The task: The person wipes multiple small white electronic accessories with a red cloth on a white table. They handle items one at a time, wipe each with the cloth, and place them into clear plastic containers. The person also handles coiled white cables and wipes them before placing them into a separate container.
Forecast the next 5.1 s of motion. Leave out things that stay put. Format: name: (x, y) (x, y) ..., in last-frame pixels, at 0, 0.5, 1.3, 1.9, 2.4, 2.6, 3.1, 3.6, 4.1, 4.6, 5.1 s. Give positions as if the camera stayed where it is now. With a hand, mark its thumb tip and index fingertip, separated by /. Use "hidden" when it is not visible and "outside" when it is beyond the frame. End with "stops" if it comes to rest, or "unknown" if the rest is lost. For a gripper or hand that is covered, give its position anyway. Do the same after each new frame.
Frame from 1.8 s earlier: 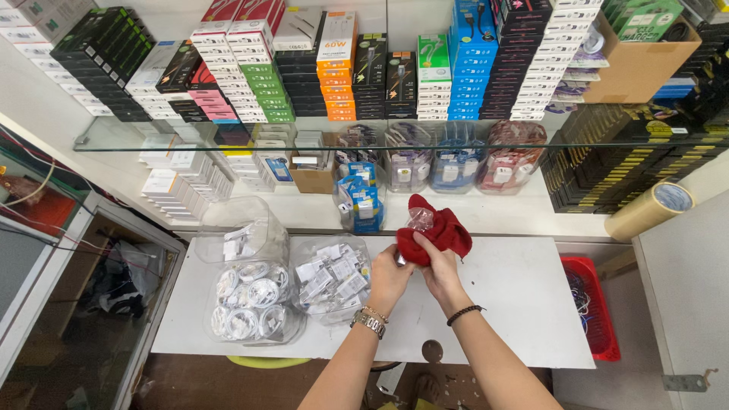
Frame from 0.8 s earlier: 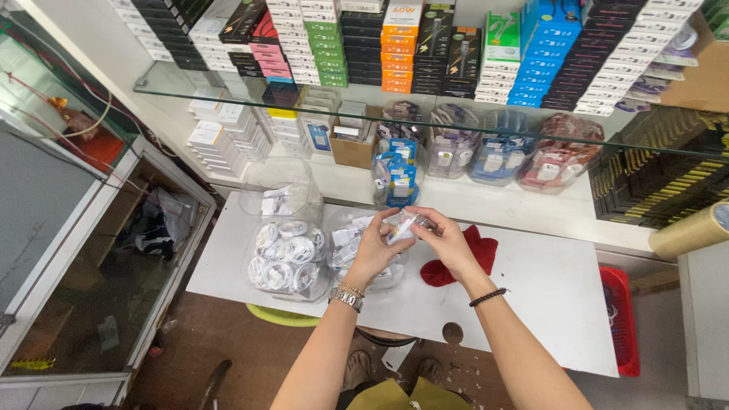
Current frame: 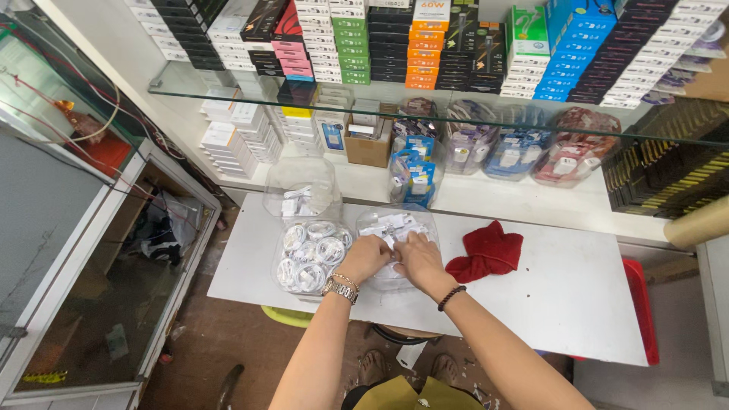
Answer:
clear tub full of bagged chargers: (395, 241) (399, 249) (524, 180) (545, 187) stops
clear plastic tub: (303, 191) (303, 191) (303, 191) (303, 191) (303, 191) (303, 191) (303, 191) (306, 192) (351, 194) (407, 211) (402, 211)
left hand: (388, 252)/(389, 250) (357, 223)/(352, 218) (491, 192)/(487, 175) (528, 185)/(521, 169) (509, 183)/(508, 179) (487, 175)/(488, 169) (398, 167)/(399, 162) (301, 180)/(294, 169) (316, 180)/(319, 171) (379, 194)/(367, 171) (384, 203)/(368, 186)
right hand: (399, 268)/(402, 258) (426, 255)/(427, 248) (569, 198)/(566, 183) (582, 191)/(581, 186) (547, 161)/(548, 153) (507, 157)/(504, 151) (424, 165)/(419, 162) (332, 183)/(348, 178) (383, 195)/(388, 175) (460, 240)/(461, 230) (469, 213)/(471, 207)

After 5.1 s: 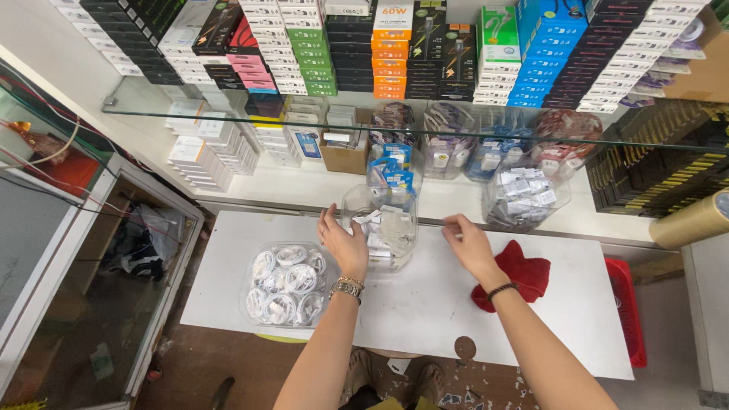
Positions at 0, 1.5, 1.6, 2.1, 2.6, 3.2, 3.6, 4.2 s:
small translucent case: hidden (430, 217) (463, 224) (444, 266) (450, 268) stops
small translucent case: hidden hidden hidden hidden hidden (440, 200) (460, 241) (459, 251)
left hand: (354, 223)/(337, 206) (405, 201)/(414, 198) (401, 198)/(403, 192) (393, 226)/(389, 203) (392, 234)/(399, 217) (433, 209)/(432, 182) (399, 255)/(405, 239) (428, 209)/(428, 189)
right hand: (444, 229)/(446, 222) (425, 212)/(426, 204) (458, 221)/(457, 216) (436, 261)/(439, 253) (458, 244)/(461, 239) (443, 200)/(437, 189) (455, 245)/(454, 228) (465, 203)/(453, 195)

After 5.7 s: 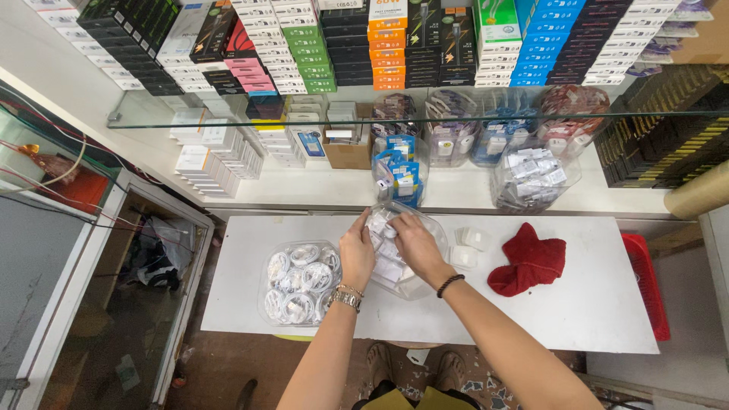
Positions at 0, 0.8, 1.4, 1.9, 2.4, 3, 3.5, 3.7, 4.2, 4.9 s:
clear plastic tub: (404, 249) (387, 234) (387, 234) (411, 242) (398, 241) (377, 225) (386, 232) (383, 224) (381, 224) (376, 226)
white charger with cable: hidden (453, 224) (487, 269) stops
bunch of wrapped white chargers: hidden hidden hidden hidden (393, 245) (420, 263) (430, 267) stops
bunch of wrapped white chargers: hidden hidden hidden hidden hidden hidden (365, 217) (363, 207) (364, 210) (405, 222)
left hand: (364, 232)/(367, 214) (376, 213)/(369, 194) (356, 215)/(341, 197) (372, 229)/(371, 212) (360, 227)/(360, 211) (339, 215)/(338, 198) (351, 220)/(352, 203) (357, 226)/(360, 208) (358, 229)/(363, 209) (342, 208)/(344, 194)
right hand: (396, 235)/(395, 221) (471, 208)/(469, 209) (481, 229)/(493, 219) (387, 275)/(396, 235) (382, 263)/(401, 225) (411, 276)/(427, 244) (350, 233)/(366, 201) (353, 213)/(369, 188) (354, 204)/(350, 206) (413, 209)/(403, 214)

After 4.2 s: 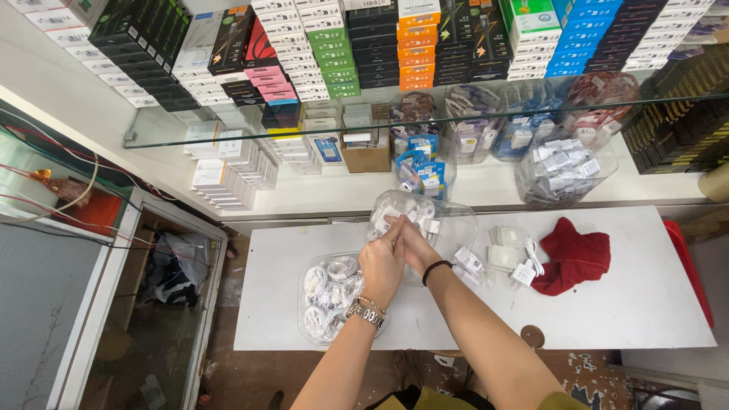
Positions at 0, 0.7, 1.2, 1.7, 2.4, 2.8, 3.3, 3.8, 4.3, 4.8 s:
clear plastic tub: (421, 231) (414, 233) (415, 226) (424, 229) (440, 240) (437, 238) (434, 231) (422, 233) stops
bunch of wrapped white chargers: (396, 216) (445, 227) (483, 254) stops
bunch of wrapped white chargers: hidden hidden hidden hidden hidden (421, 223) (428, 234) (543, 238) (528, 258) (543, 270)
left hand: (400, 239)/(403, 217) (377, 217)/(378, 202) (378, 219)/(372, 204) (385, 220)/(380, 203) (409, 235)/(413, 215) (406, 227)/(411, 209) (391, 218)/(393, 202) (392, 206)/(371, 186) (513, 266)/(510, 245) (500, 278)/(505, 253)
right hand: (387, 211)/(380, 212) (454, 214)/(441, 219) (472, 270)/(482, 247) (498, 257)/(505, 247) (406, 246)/(414, 212) (412, 264)/(401, 224) (423, 253)/(435, 225) (546, 245)/(533, 216) (520, 271)/(513, 259) (533, 273)/(553, 241)

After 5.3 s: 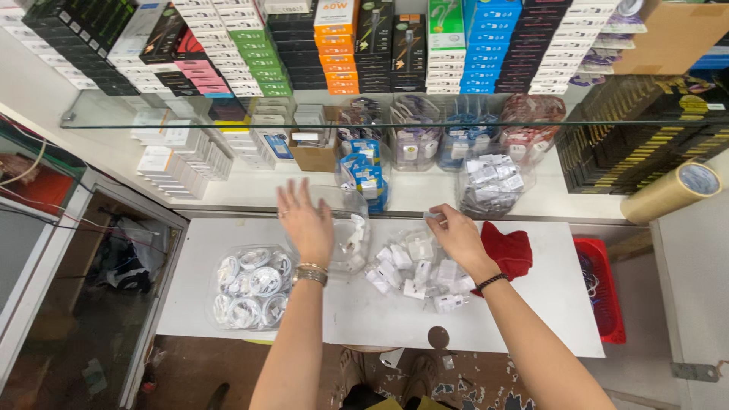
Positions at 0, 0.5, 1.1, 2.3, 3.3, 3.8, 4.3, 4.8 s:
clear plastic tub: (336, 231) (345, 237) (340, 237) (345, 235) (348, 235) (348, 241) (341, 245) (348, 218)
handful of small white plugs: (357, 241) (355, 237) (354, 231) (337, 240) (414, 252) (400, 252) stops
white plug adapter: hidden hidden hidden (337, 265) (337, 265) (337, 265) (331, 258) (434, 269)
left hand: (321, 207)/(305, 186) (332, 232)/(344, 206) (327, 217)/(337, 194) (307, 218)/(316, 200) (313, 216)/(319, 197) (319, 220)/(328, 203) (318, 222)/(327, 206) (306, 209)/(310, 187)
right hand: (428, 220)/(431, 210) (347, 253)/(350, 217) (334, 268)/(345, 234) (338, 254)/(338, 232) (421, 258)/(417, 243) (386, 220)/(384, 221) (325, 267)/(330, 254) (431, 283)/(439, 262)

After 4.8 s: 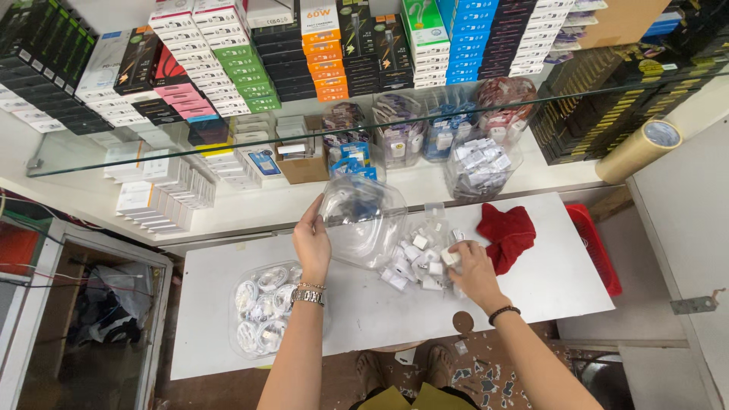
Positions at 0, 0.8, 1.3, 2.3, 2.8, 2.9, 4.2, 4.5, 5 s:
red cloth: (507, 235) (507, 235) (511, 239) (490, 178) (528, 183) (532, 190) (535, 240) (509, 229) (501, 223)
clear plastic tub: (362, 221) (444, 211) (446, 190) (520, 193) (548, 217) (555, 222) (371, 204) (351, 228) (334, 233)
left hand: (319, 219)/(320, 196) (410, 183)/(420, 207) (403, 188)/(432, 194) (481, 188)/(483, 185) (535, 216)/(499, 175) (539, 220)/(505, 175) (332, 225)/(368, 218) (313, 259)/(349, 253) (345, 271)/(362, 265)
right hand: (449, 271)/(453, 249) (504, 207)/(492, 173) (508, 258)/(507, 229) (492, 209)/(485, 181) (509, 202)/(525, 182) (517, 206)/(519, 192) (541, 208)/(542, 221) (521, 195)/(519, 209) (514, 186)/(507, 201)

